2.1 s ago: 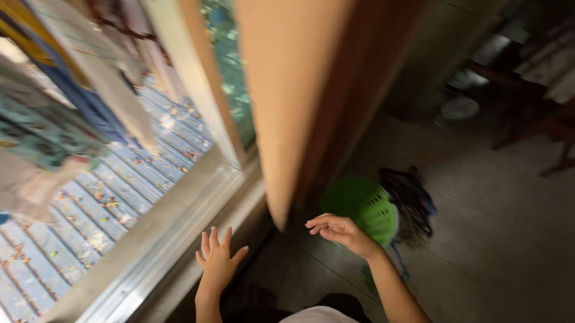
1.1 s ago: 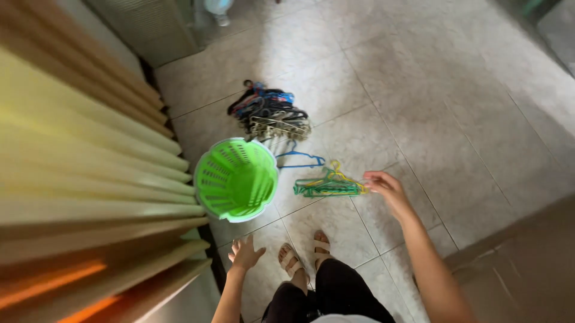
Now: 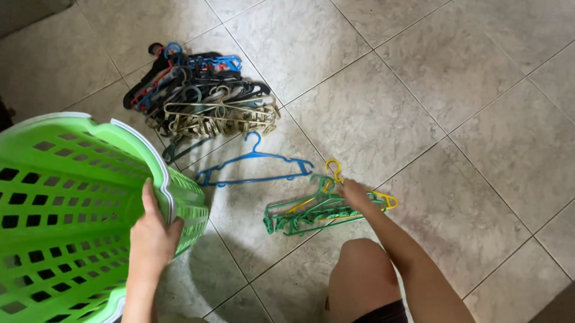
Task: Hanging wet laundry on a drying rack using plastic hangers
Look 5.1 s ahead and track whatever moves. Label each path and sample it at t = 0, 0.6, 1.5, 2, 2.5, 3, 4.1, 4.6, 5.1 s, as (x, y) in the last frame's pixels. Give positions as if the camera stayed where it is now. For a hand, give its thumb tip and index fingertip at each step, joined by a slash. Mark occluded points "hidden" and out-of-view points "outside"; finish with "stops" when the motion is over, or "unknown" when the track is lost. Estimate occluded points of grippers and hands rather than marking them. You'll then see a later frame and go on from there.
green plastic laundry basket: (85, 220) (90, 224) (90, 223) (86, 226) (79, 241) (109, 190) (116, 216) (99, 248) (85, 241)
bunch of green and yellow hangers: (325, 210) (327, 206) (327, 208) (348, 209) (358, 167) (198, 137) (130, 207) stops
left hand: (178, 221)/(147, 181) (185, 222)/(154, 183) (187, 225)/(155, 185) (185, 231)/(150, 189) (196, 247)/(154, 216) outside outside outside outside
right hand: (342, 193)/(344, 193) (347, 195)/(340, 190) (338, 194)/(335, 189) (368, 204)/(370, 190) (381, 171)/(382, 158) (192, 154)/(189, 126) outside (266, 163)/(266, 152) (276, 165)/(270, 159)

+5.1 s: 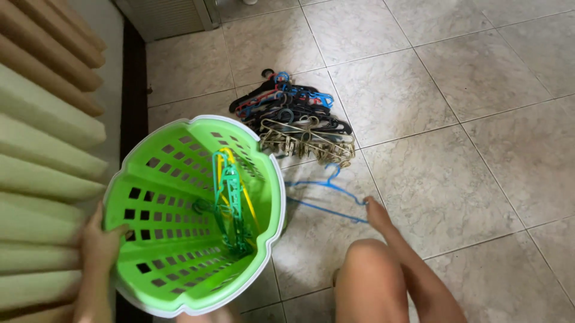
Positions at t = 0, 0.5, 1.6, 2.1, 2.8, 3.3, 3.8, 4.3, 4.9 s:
green plastic laundry basket: (195, 214) (224, 214) (218, 202) (205, 198) (210, 187) (206, 187) (203, 188) (205, 190) (228, 193)
blue plastic hanger: (327, 196) (322, 104) (228, 189) stops
bunch of beige clip hangers: (307, 143) (307, 143) (307, 143) (307, 143) (307, 143) (325, 124) (332, 120) (330, 131) (355, 32)
left hand: (129, 229)/(103, 201) (130, 235)/(105, 207) (134, 224)/(109, 207) (120, 205)/(97, 184) (134, 184)/(112, 160) (144, 177)/(119, 156) (142, 177)/(117, 155) (141, 177)/(117, 156) (147, 172)/(127, 144)
right hand: (369, 208)/(364, 201) (418, 109)/(412, 110) (253, 132)/(245, 113) (251, 118)/(248, 110) (350, 148)/(349, 150) (346, 143)/(342, 140) (332, 138)/(336, 141) (340, 143)/(340, 138) (383, 76)/(382, 72)

